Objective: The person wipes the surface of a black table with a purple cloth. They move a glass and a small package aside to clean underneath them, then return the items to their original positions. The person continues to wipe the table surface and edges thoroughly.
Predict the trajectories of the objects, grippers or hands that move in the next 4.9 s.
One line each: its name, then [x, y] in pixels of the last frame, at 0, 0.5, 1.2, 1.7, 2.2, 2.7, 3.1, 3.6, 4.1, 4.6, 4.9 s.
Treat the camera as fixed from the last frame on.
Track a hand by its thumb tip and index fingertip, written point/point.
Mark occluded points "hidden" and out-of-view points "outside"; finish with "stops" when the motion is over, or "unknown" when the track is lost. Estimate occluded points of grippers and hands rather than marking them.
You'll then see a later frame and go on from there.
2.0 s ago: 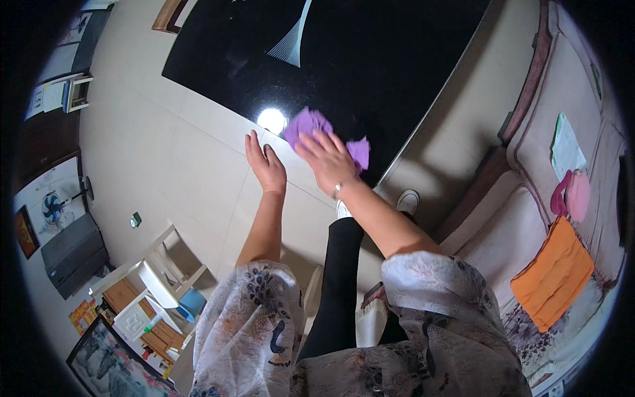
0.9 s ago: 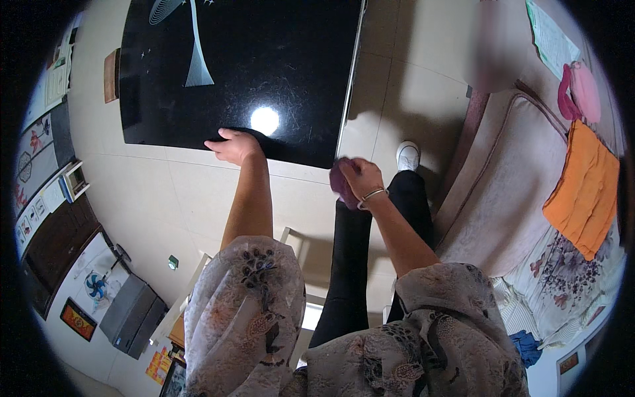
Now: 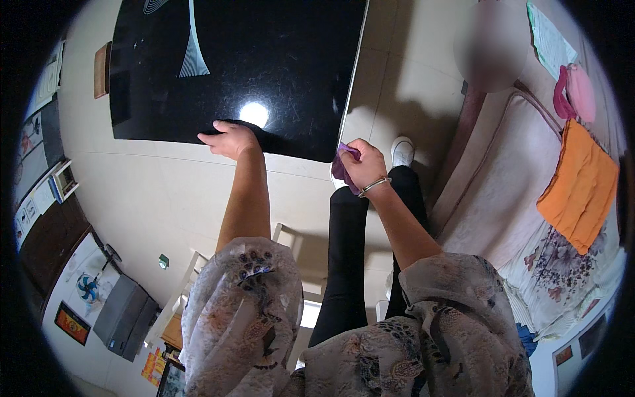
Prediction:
purple cloth: [344, 165] [344, 161] [345, 138] [336, 137] [344, 95] [361, 35] outside [365, 17] outside outside outside
left hand: [216, 123]/[201, 137] [216, 123]/[202, 137] [212, 125]/[198, 139] [211, 129]/[197, 141] [254, 84]/[227, 68] [302, 3]/outside outside outside [309, 2]/outside [314, 7]/outside [312, 12]/outside
right hand: [342, 151]/[347, 149] [343, 149]/[346, 149] [342, 111]/[348, 112] [340, 110]/[346, 113] [343, 93]/[346, 75] [361, 32]/[363, 19] [361, 13]/outside [367, 32]/[371, 9] outside outside outside

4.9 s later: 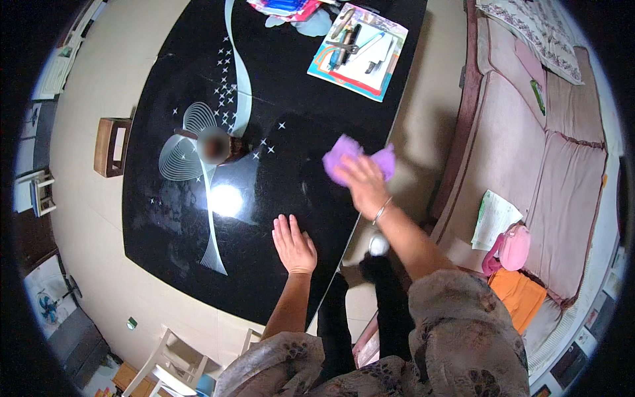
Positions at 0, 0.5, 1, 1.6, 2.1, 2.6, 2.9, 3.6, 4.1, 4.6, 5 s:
purple cloth: [355, 159] [365, 129] [382, 112] [398, 112] [458, 66] [399, 35] [386, 59] [435, 63] [447, 171] [429, 151] [438, 120]
stack of colorful books with pens on top: [358, 52] [358, 52] [360, 52] [364, 39] [330, 34] stops
left hand: [304, 235]/[290, 216] [310, 105]/[292, 90] [300, 87]/[293, 86] [306, 91]/[288, 89] [369, 93]/[360, 65] [353, 96]/[344, 72] [351, 94]/[341, 71] [339, 91]/[330, 72] [411, 69]/[413, 50] [415, 70]/[410, 51] [414, 77]/[408, 55]
right hand: [357, 183]/[338, 168] [373, 149]/[364, 132] [381, 93]/[377, 87] [393, 85]/[382, 80] [460, 68]/[461, 54] [409, 53]/[390, 34] [387, 78]/[374, 57] [434, 86]/[429, 63] [459, 159]/[451, 154] [425, 161]/[431, 150] [436, 120]/[435, 120]

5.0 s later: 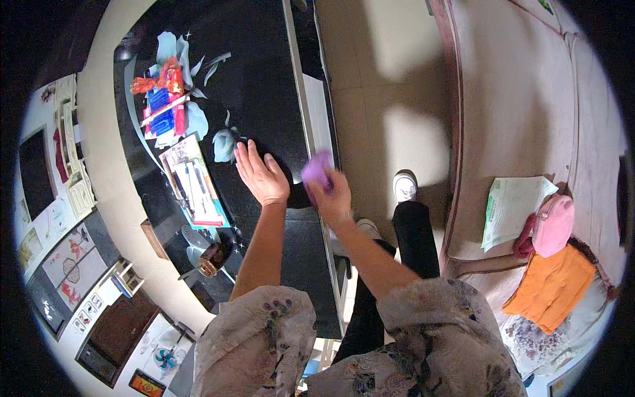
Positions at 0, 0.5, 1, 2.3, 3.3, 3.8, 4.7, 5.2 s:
purple cloth: [317, 174] [321, 143] [322, 94] [342, 208] [251, 1] outside [304, 74] outside
left hand: [267, 155]/[249, 141] [273, 158]/[254, 143] [276, 161]/[256, 145] [271, 149]/[253, 135] [285, 160]/[265, 144] [285, 163]/[266, 145] [292, 169]/[272, 153] [303, 168]/[285, 152]
right hand: [309, 182]/[318, 171] [316, 139]/[322, 139] [309, 84]/[326, 82] [352, 192]/[335, 188] [244, 24]/[236, 15] outside [295, 99]/[297, 79] outside

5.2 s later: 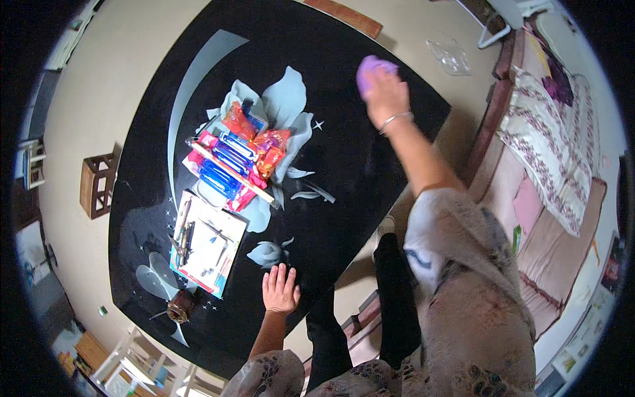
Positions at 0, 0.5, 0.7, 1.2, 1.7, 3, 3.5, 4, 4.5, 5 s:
purple cloth: [375, 75] [360, 203] [416, 138] [384, 191] [390, 189] [374, 212] [382, 196] [430, 125] [403, 150] [406, 101]
left hand: [296, 287]/[291, 269] [294, 272]/[288, 253] [325, 192]/[325, 168] [347, 136]/[341, 115] [353, 136]/[349, 117] [356, 131]/[348, 112] [351, 136]/[346, 116] [351, 146]/[344, 125] [351, 151]/[344, 128] [365, 157]/[354, 134]
right hand: [372, 89]/[371, 70] [359, 227]/[359, 203] [400, 152]/[419, 135] [386, 180]/[388, 176] [393, 176]/[395, 173] [376, 204]/[377, 205] [380, 194]/[383, 194] [437, 115]/[431, 114] [399, 160]/[399, 148] [397, 120]/[396, 94]

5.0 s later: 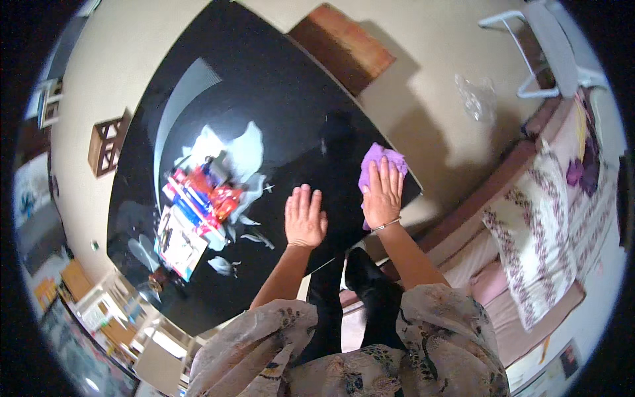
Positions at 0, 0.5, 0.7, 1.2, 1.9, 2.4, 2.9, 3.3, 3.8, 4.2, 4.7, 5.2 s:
purple cloth: [381, 171] [258, 161] [304, 119] [404, 188] [386, 171] [365, 138] [351, 113] [314, 73] [409, 191] [384, 150] [283, 37] [376, 140]
left hand: [321, 214]/[316, 191] [278, 236]/[267, 224] [288, 202]/[274, 187] [293, 128]/[276, 115] [301, 129]/[282, 115] [312, 129]/[291, 115] [314, 135]/[290, 122] [313, 127]/[292, 113] [301, 123]/[282, 109] [306, 124]/[286, 111] [317, 126]/[294, 112] [306, 120]/[286, 108]
right hand: [364, 188]/[372, 162] [262, 186]/[245, 167] [300, 141]/[291, 113] [411, 200]/[410, 182] [380, 151]/[375, 139] [359, 119]/[355, 114] [342, 102]/[341, 93] [306, 62]/[308, 56] [411, 184]/[408, 176] [381, 144]/[380, 132] [268, 28]/[270, 22] [373, 133]/[374, 123]

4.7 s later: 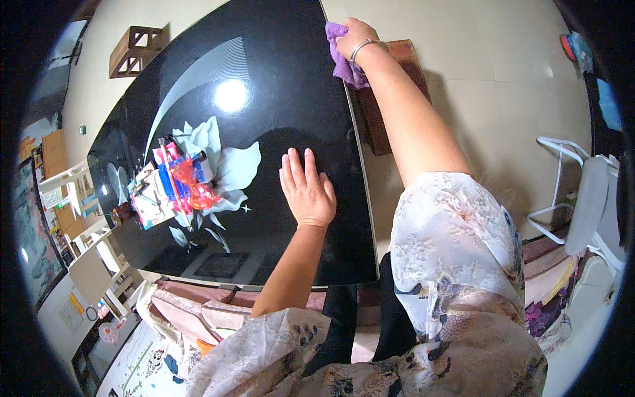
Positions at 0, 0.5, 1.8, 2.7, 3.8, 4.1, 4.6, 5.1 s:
purple cloth: [343, 56] [366, 213] [407, 178] [355, 127] [306, 0] [332, 84] [336, 95] outside
left hand: [320, 174]/[306, 150] [313, 162]/[300, 141] [314, 167]/[300, 144] [322, 182]/[305, 158] [317, 193]/[298, 171] [312, 192]/[291, 170] [318, 192]/[299, 171] [327, 186]/[311, 161]
right hand: [334, 38]/[340, 30] [367, 205]/[374, 197] [412, 149]/[397, 136] [352, 112]/[357, 104] outside [333, 81]/[334, 68] [333, 80]/[341, 76] [310, 12]/outside

